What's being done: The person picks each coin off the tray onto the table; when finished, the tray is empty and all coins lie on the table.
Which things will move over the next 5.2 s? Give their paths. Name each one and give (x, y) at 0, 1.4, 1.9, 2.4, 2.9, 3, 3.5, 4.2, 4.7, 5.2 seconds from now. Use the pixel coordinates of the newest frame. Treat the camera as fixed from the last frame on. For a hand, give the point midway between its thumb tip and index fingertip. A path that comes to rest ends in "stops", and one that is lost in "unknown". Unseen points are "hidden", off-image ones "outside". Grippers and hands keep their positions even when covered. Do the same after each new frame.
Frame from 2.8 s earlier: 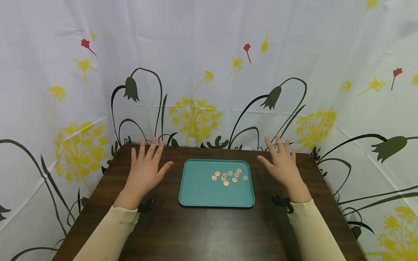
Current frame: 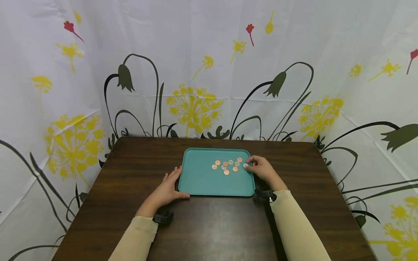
dull copper coin: (246, 165) (250, 162) (252, 161) (261, 152) stops
shiny copper coin: (235, 169) (235, 169) (235, 169) (235, 169) (235, 169) (235, 169) (235, 169) (233, 168) (234, 170) (247, 159)
right hand: (237, 165) (241, 162) (243, 158) (253, 152) (253, 152) (253, 151) (230, 163) (224, 167) (227, 169) (238, 159)

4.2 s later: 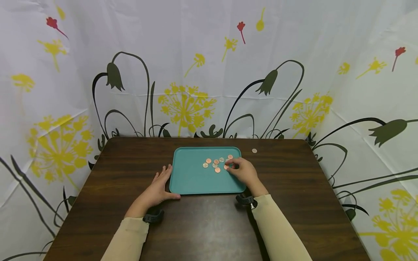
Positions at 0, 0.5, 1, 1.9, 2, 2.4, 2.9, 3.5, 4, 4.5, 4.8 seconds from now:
shiny copper coin: (227, 167) (228, 169) (241, 158) (261, 151) stops
right hand: (218, 166) (221, 168) (232, 157) (254, 149) (253, 149) (253, 149) (253, 150) (253, 150) (229, 156) (219, 160) (220, 163)

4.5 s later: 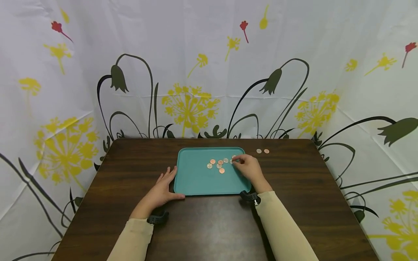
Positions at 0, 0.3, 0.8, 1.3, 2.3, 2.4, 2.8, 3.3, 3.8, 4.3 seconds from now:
dull copper coin: (232, 162) (234, 170) (234, 170) (234, 171) (267, 152) (272, 152) stops
right hand: (223, 161) (224, 164) (224, 170) (225, 172) (257, 153) (262, 152) stops

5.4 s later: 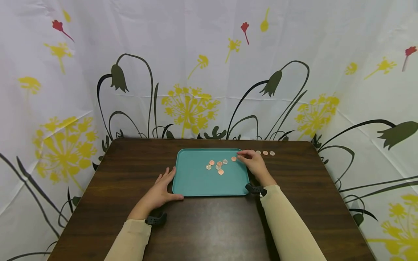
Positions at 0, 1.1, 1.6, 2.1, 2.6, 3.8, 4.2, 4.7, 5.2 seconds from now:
shiny copper coin: (234, 159) (235, 164) (235, 164) (237, 164) (247, 154) (279, 154) stops
right hand: (229, 154) (226, 161) (227, 164) (229, 163) (237, 155) (272, 153) (271, 154) (273, 152) (274, 156)

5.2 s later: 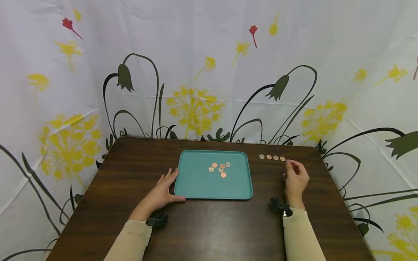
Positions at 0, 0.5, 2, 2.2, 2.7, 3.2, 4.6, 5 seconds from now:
shiny copper coin: (223, 175) (223, 175) (239, 163) (257, 163) (265, 166) (263, 165) hidden (262, 165)
right hand: (278, 160) (226, 163) (229, 165) (246, 164) (258, 165) (256, 164) (240, 164) (221, 162)

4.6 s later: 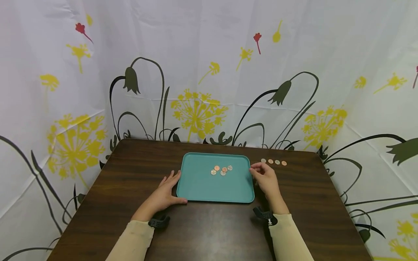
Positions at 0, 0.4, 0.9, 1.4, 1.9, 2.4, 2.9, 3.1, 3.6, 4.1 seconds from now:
dull copper coin: (230, 167) (230, 167) (230, 169) (232, 170) (232, 167) (234, 163) (265, 162) (272, 167) stops
right hand: (242, 167) (222, 165) (221, 168) (225, 169) (224, 167) (227, 163) (256, 162) (263, 165) stops

